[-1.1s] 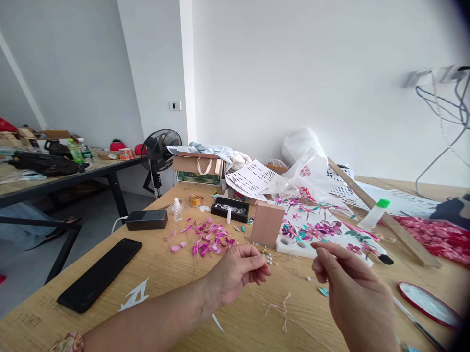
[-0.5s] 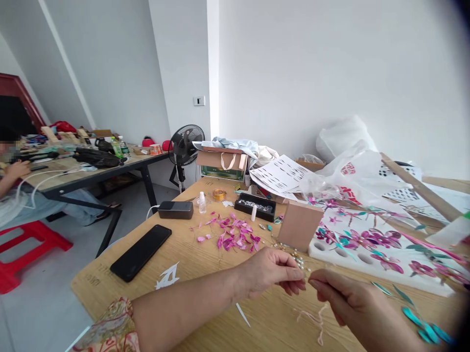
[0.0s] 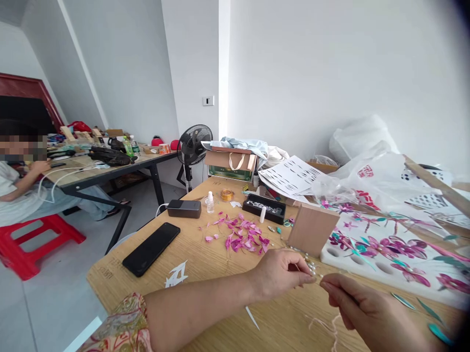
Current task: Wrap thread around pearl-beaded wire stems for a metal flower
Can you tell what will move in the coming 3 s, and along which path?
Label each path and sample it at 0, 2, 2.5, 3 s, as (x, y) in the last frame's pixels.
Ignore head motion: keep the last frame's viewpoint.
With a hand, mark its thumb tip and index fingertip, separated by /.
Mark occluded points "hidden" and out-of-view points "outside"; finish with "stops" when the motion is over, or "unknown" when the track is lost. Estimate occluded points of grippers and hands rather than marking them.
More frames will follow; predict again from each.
thin metal wire: (318, 280) (315, 269) (304, 265) (291, 292)
left hand: (323, 281)/(310, 278) (305, 254)/(296, 264) (295, 236)/(290, 250) (286, 291)/(280, 297)
right hand: (325, 285)/(321, 294) (325, 280)/(326, 294) (309, 288)/(318, 309) (297, 292)/(302, 314)

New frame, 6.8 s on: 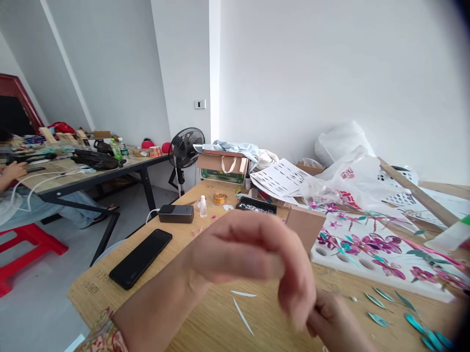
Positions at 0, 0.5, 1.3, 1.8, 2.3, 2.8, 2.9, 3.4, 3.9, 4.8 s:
thin metal wire: hidden (290, 293) (274, 295) (277, 290) (283, 280) (270, 287) (268, 289) (267, 285) (265, 283) (269, 281)
left hand: (299, 256)/(296, 278) (291, 299)/(284, 291) (268, 296)/(260, 302) (266, 286)/(255, 294) (262, 280)/(251, 288) (263, 278)/(254, 287) (264, 279)/(255, 289) (260, 270)/(252, 282) (254, 262)/(247, 275) (253, 263)/(245, 277)
right hand: (291, 296)/(293, 311) (289, 291)/(292, 310) (283, 297)/(282, 313) (293, 291)/(296, 308) (307, 279)/(310, 294) (286, 296)/(275, 291) (283, 297)/(272, 295) (282, 295)/(281, 307) (282, 296)/(281, 313) (285, 298)/(293, 308)

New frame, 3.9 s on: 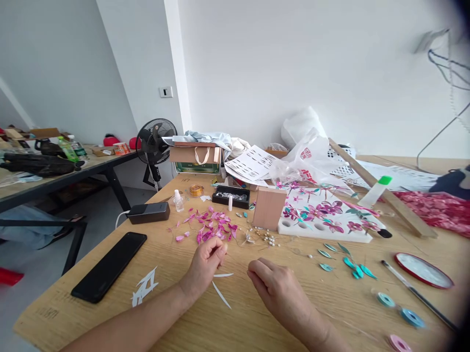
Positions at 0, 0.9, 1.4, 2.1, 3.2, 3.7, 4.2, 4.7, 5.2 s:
white leaf-shaped paper strip: (222, 275) (222, 275) (222, 275) (222, 275) (215, 278) (251, 257) (248, 254) (242, 261) (245, 259)
thin metal wire: (238, 261) (241, 258) (251, 245) (236, 252) (223, 252) (223, 248) (229, 255) (231, 260) (228, 251)
left hand: (227, 245)/(222, 258) (226, 246)/(220, 260) (222, 241)/(218, 255) (218, 240)/(212, 248) (218, 244)/(210, 251) (221, 247)/(214, 254) (233, 254)/(225, 261) (230, 260)/(229, 266) (225, 254)/(231, 258)
right hand: (252, 269)/(252, 283) (253, 270)/(260, 277) (280, 246)/(285, 261) (256, 265)/(256, 269) (231, 272)/(220, 272) (260, 261)/(261, 270) (256, 264)/(248, 265) (252, 274)/(240, 280) (246, 280)/(244, 292)

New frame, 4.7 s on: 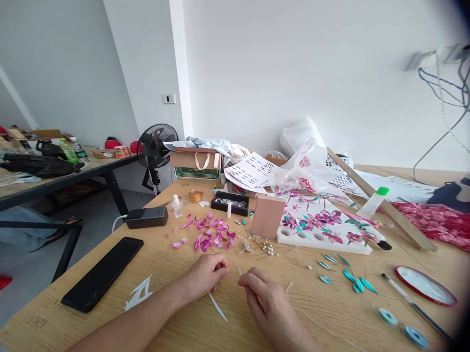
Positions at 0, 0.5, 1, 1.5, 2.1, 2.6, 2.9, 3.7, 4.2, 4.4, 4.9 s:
white leaf-shaped paper strip: (240, 272) (247, 269) (253, 266) (250, 273) (245, 274) (250, 284) (247, 277) (250, 282) (253, 289) (253, 289) (249, 283)
thin metal wire: (228, 270) (225, 260) (186, 207) (250, 272) (250, 262) (262, 261) (245, 272) (267, 258) (267, 256) (268, 258) (263, 259)
left hand: (227, 269)/(226, 275) (223, 263)/(228, 267) (184, 207)/(186, 204) (254, 274)/(249, 272) (242, 256)/(238, 265) (248, 265)/(240, 271) (248, 265)/(241, 271) (245, 264)/(240, 273) (250, 270)/(241, 277) (251, 272)/(241, 278) (245, 262)/(241, 274)
right hand: (249, 285)/(238, 291) (243, 291)/(241, 304) (253, 274)/(257, 268) (247, 279)/(247, 284) (261, 262)/(260, 273) (278, 252)/(278, 258) (244, 284)/(244, 288) (298, 246)/(305, 241) (296, 239)/(302, 232) (295, 238)/(300, 231) (287, 255)/(290, 252)

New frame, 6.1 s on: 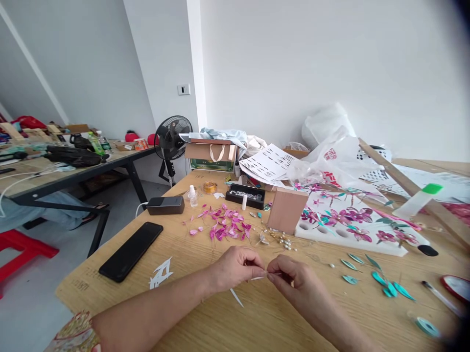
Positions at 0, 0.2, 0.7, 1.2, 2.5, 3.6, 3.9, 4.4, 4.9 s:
white leaf-shaped paper strip: (258, 277) (266, 277) (268, 272) (240, 203) (282, 230) (269, 251) (265, 247) (259, 244) (247, 230)
thin metal wire: (267, 273) (268, 276) (270, 271) (251, 233) (284, 252) (273, 259) (272, 259) (271, 247) (257, 238)
pale pink thread: (298, 293) (298, 293) (298, 293) hidden hidden hidden hidden hidden (263, 248)
left hand: (271, 274)/(265, 276) (269, 279)/(269, 279) (269, 276)/(269, 277) (241, 208)/(238, 209) (284, 236)/(279, 237) (268, 256)/(264, 257) (264, 251)/(261, 253) (259, 247)/(256, 249) (247, 235)/(246, 236)
right hand: (272, 273)/(272, 282) (272, 274)/(272, 282) (274, 268)/(275, 277) (268, 276)/(267, 286) (296, 282)/(294, 288) (272, 262)/(271, 270) (278, 258)/(275, 262) (289, 260)/(287, 249) (277, 267)/(277, 257)

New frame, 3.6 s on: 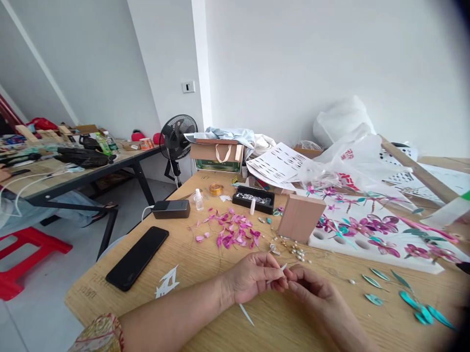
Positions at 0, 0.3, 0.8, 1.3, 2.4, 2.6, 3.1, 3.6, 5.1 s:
white leaf-shaped paper strip: (283, 268) (279, 263) (272, 259) (258, 242) (272, 257) (283, 268) (280, 269) (285, 280) (288, 278)
thin metal wire: (286, 276) (286, 275) (285, 263) (269, 251) (286, 267) (291, 275) (294, 271) (296, 283) (295, 283)
pale pink thread: hidden hidden hidden (273, 260) (317, 296) (308, 301) (318, 283) (321, 287) (304, 286)
left hand: (282, 274)/(277, 273) (277, 268)/(273, 269) (272, 263)/(268, 263) (258, 248)/(256, 248) (272, 261)/(270, 259) (283, 270)/(281, 269) (281, 273)/(276, 271) (285, 281)/(280, 279) (290, 282)/(284, 280)
right hand: (285, 278)/(284, 286) (292, 274)/(288, 276) (306, 278)/(302, 265) (291, 281)/(289, 269) (332, 300)/(343, 319) (330, 318)/(345, 337) (332, 285)/(340, 304) (338, 287)/(346, 306) (313, 280)/(320, 300)

